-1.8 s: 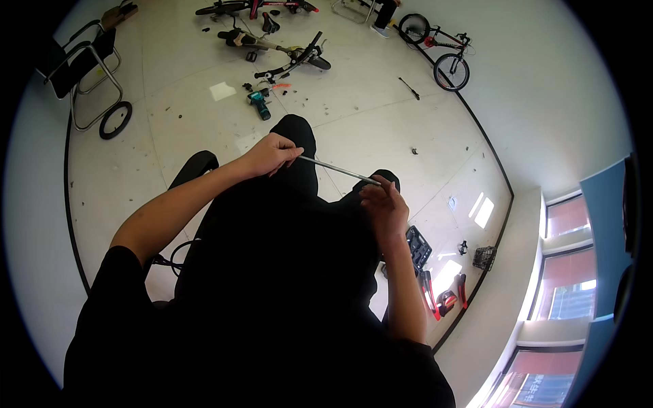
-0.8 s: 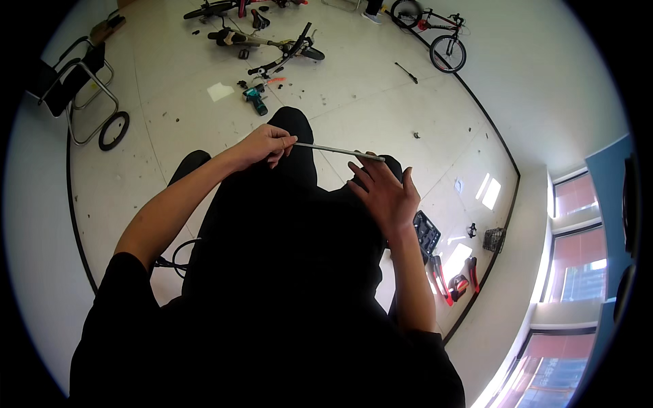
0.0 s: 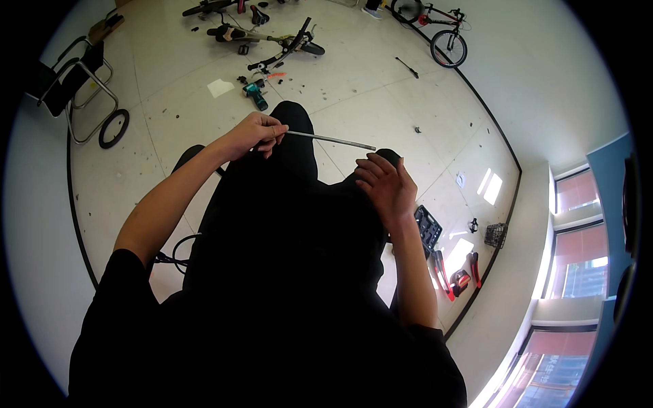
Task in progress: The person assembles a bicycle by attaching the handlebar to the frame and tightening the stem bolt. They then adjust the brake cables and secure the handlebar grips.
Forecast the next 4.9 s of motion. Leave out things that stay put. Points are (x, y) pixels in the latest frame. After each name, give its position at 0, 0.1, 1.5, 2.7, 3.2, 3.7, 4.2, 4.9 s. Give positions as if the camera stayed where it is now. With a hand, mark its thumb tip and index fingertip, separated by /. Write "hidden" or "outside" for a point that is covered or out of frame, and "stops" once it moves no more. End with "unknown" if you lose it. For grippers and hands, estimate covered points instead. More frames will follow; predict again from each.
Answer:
silver metal rod: (329, 139) (328, 145) (344, 142) (350, 143) (349, 142) (349, 145) (340, 155) (327, 158)
left hand: (287, 128)/(276, 142) (289, 131)/(277, 145) (301, 132)/(290, 149) (308, 140)/(297, 158) (309, 141)/(297, 159) (309, 143)/(296, 160) (303, 142)/(294, 157) (298, 141)/(291, 152)
right hand: (404, 158)/(368, 155) (400, 158)/(367, 157) (410, 157)/(378, 141) (384, 163)/(364, 142) (372, 168)/(363, 145) (377, 168)/(373, 145) (387, 162)/(377, 162) (364, 173)/(363, 183)

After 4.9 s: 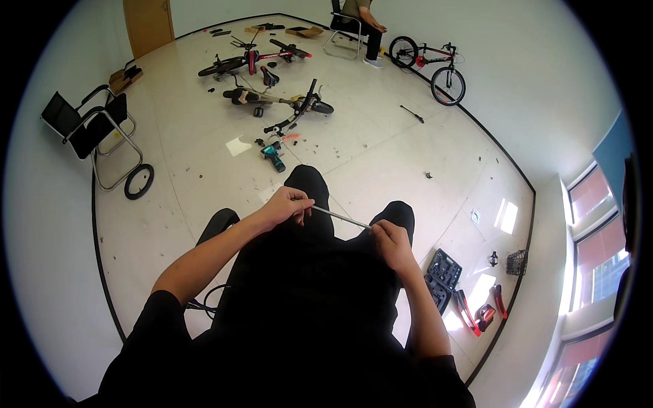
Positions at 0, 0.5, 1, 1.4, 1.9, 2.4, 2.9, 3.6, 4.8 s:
silver metal rod: (340, 216) (495, 196) (445, 172) (456, 193) (392, 152) (331, 142) (345, 142) hidden (335, 131)
left hand: (313, 203)/(308, 213) (186, 83)/(208, 75) (226, 144)/(234, 144) (225, 145)/(226, 155) (350, 133)/(357, 148) (309, 128)/(315, 132) (341, 130)/(346, 134) (332, 120)/(335, 123) (326, 117)/(328, 123)
right hand: (373, 227)/(373, 236) (486, 210)/(474, 216) (434, 177)/(428, 178) (435, 197)/(426, 194) (381, 133)/(373, 135) (347, 152)/(347, 153) (351, 153)/(348, 156) (343, 142)/(343, 150) (345, 144)/(347, 152)

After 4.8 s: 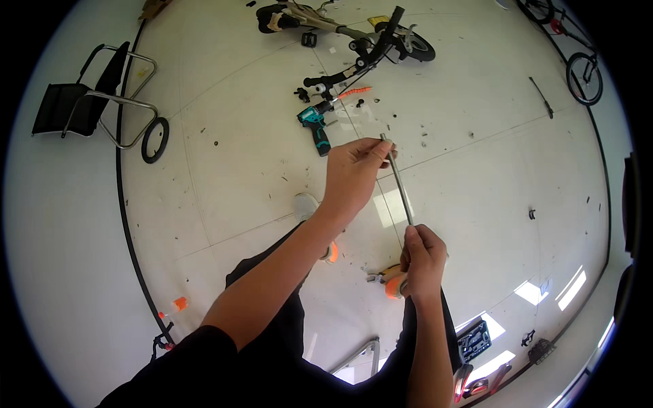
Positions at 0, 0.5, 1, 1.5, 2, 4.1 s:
silver metal rod: (400, 186) (462, 229) (446, 260) (521, 230) (554, 263) (487, 244)
beige children's bicycle with black handlebar: (332, 26) (332, 26) (318, 47) (323, 47) (323, 101) (328, 137)
left hand: (385, 143)/(391, 152) (343, 88)/(335, 65) (351, 85)/(343, 68) (360, 138)/(351, 122) (324, 228)/(322, 214) (392, 256)/(385, 244)
right hand: (409, 227)/(406, 250) (413, 298)/(417, 313) (455, 307)/(459, 313) (474, 285)/(467, 303) (501, 257)/(485, 278) (452, 257)/(454, 260)

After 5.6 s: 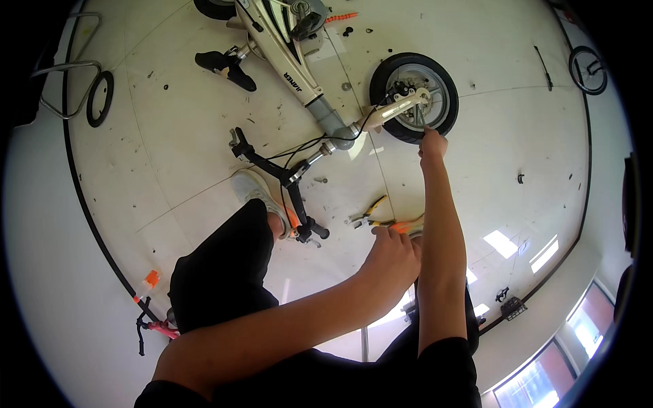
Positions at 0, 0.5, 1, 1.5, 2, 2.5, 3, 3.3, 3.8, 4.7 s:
silver metal rod: (422, 120) (399, 194) (353, 218) stops
beige children's bicycle with black handlebar: (301, 82) (301, 82) (322, 86) (303, 86) (306, 82) (304, 86) (340, 120) stops
left hand: (383, 269)/(397, 249) (384, 271)/(398, 245) (384, 269)/(391, 251) (340, 269)/(349, 252) (319, 279)/(328, 268) (276, 182)/(278, 189) (285, 157)/(297, 165) (286, 158)/(297, 167) (288, 162)/(292, 171) (289, 162)/(293, 169)
right hand: (429, 129)/(428, 138) (390, 213)/(388, 218) (298, 202)/(301, 196) (295, 200)/(301, 201) (302, 191)/(310, 192) (301, 178)/(311, 167) (304, 181)/(311, 169) (347, 140)/(350, 148) (323, 156)/(329, 165) (319, 166)/(323, 173)

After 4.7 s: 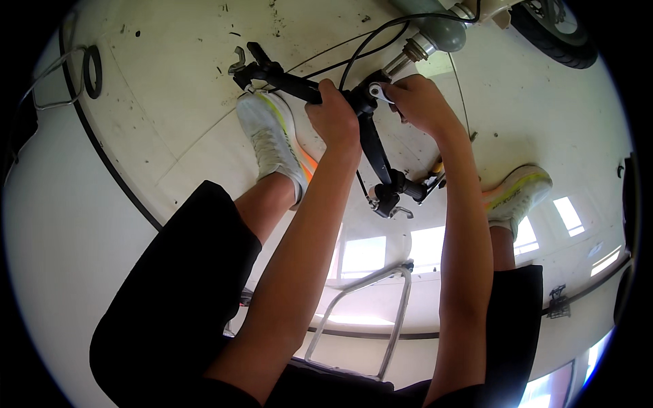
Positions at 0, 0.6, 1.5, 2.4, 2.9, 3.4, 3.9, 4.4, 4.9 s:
beige children's bicycle with black handlebar: (420, 12) outside hidden hidden hidden hidden hidden hidden hidden
right hand: (383, 88)/(390, 100) (400, 80)/(397, 75) (560, 238)/(536, 182) (521, 211)/(512, 165) (486, 272)/(451, 221) (475, 270)/(410, 258) (494, 259)/(423, 277) (530, 234)/(452, 289) (536, 226)/(460, 277)

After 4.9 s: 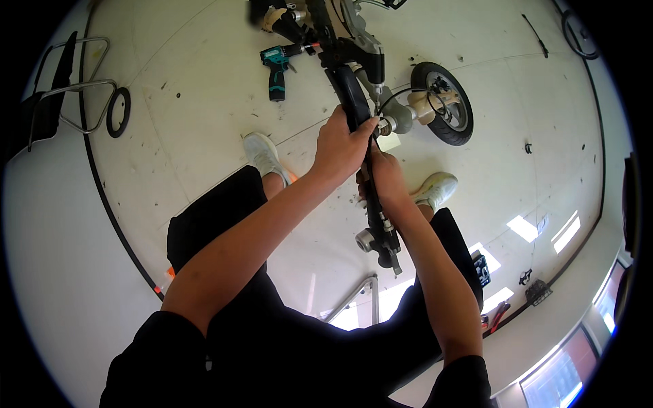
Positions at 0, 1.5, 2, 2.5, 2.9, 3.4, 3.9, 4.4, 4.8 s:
beige children's bicycle with black handlebar: (363, 63) (357, 56) (358, 54) (353, 45) (349, 45) (349, 49) (355, 52) stops
left hand: (372, 119)/(360, 118) (374, 147)/(355, 127) (372, 150)/(355, 126) (371, 147)/(351, 126) (371, 146)/(350, 125) (375, 145)/(355, 129) (374, 147)/(358, 128) (377, 148)/(365, 131) (377, 149)/(363, 131)
right hand: (374, 140)/(364, 170) (364, 161)/(358, 165) (378, 125)/(377, 127) (380, 132)/(379, 126) (380, 131)/(377, 124) (383, 130)/(384, 126) (401, 115)/(381, 119) (399, 124)/(388, 131) (402, 123)/(396, 133)

